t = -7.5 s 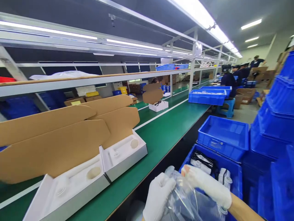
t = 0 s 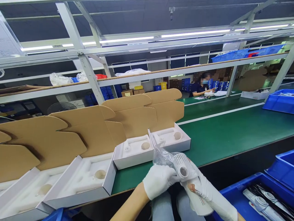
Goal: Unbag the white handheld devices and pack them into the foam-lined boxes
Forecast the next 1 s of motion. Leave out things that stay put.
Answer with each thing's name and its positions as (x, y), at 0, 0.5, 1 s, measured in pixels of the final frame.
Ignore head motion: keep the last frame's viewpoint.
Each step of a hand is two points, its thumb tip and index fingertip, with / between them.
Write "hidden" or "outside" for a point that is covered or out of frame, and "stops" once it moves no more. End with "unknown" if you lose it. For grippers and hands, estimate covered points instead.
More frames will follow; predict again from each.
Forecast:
left hand: (179, 181)/(174, 181) (166, 166)/(168, 171) (172, 179)/(177, 175)

